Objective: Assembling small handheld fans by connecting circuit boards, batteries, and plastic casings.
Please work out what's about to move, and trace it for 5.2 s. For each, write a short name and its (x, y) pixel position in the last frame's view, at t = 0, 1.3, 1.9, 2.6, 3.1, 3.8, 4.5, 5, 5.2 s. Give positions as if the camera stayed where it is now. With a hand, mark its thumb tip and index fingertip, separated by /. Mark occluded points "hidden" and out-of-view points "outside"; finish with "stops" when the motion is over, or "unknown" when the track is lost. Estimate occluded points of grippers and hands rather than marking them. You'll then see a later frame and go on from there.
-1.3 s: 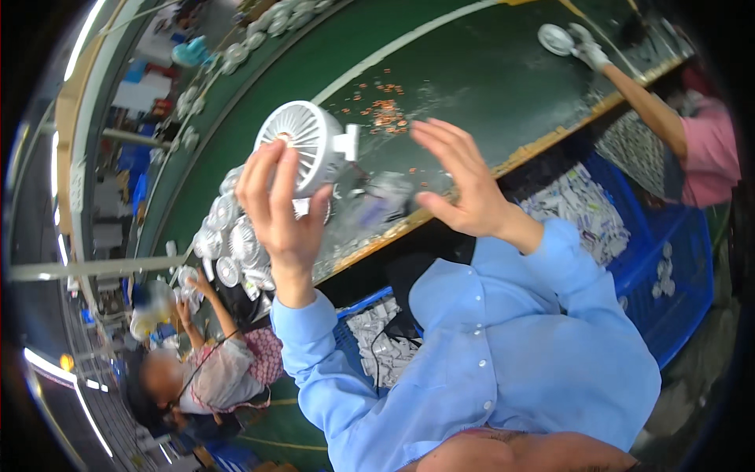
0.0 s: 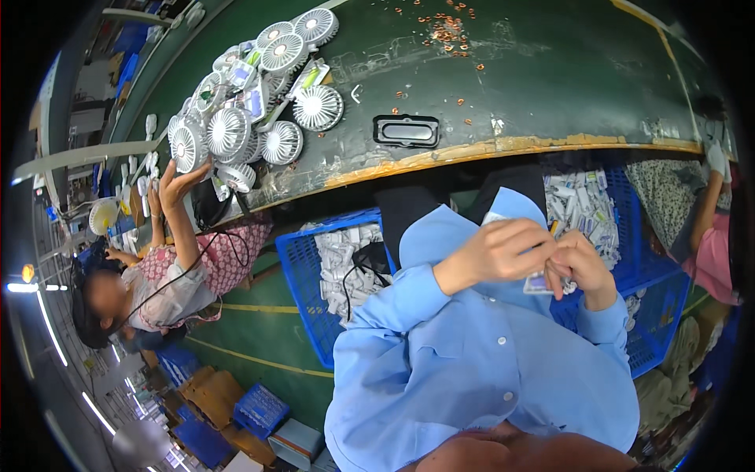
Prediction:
white fan head with wired circuit board: (495, 221) (548, 150) (588, 204) (591, 105) (652, 67) (659, 74) stops
white fan head with wired circuit board: hidden hidden hidden hidden (184, 139) (477, 96) (501, 205) (526, 191) (511, 190)
white handle casing with purple battery: hidden hidden hidden hidden hidden (563, 143) (551, 221) (550, 245) (550, 255)
left hand: (542, 249)/(551, 244) (448, 178)/(452, 152) (544, 272)/(553, 271) (501, 137)/(482, 82) (203, 129)/(168, 146) (492, 131)/(497, 29) (506, 228)/(503, 176) (537, 223)/(553, 212) (531, 225)/(541, 213)
right hand: (557, 254)/(575, 274) (562, 203)/(523, 192) (610, 221)/(554, 159) (605, 122)/(607, 108) (645, 65)/(656, 82) (530, 151)/(545, 115) (567, 204)/(561, 217) (548, 226)/(546, 233) (542, 225)/(548, 231)

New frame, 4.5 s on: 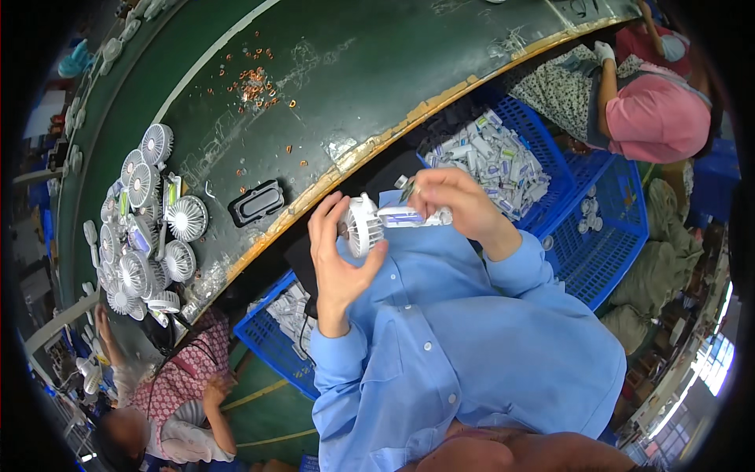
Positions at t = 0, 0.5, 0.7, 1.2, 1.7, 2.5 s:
white fan head with wired circuit board: (362, 225) (371, 203) (360, 209) (400, 235) (309, 255) (354, 181)
white handle casing with purple battery: (413, 216) (426, 238) (431, 247) (442, 268) hidden hidden
left hand: (380, 242)/(349, 199) (402, 225)/(404, 211) (399, 228)/(396, 216) (419, 262)/(417, 256) (278, 288)/(265, 274) (350, 214)/(313, 165)
right hand: (421, 190)/(423, 205) (410, 224)/(415, 229) (407, 224)/(420, 224) (448, 261)/(472, 261) (445, 191)/(429, 176) (399, 227)/(400, 141)

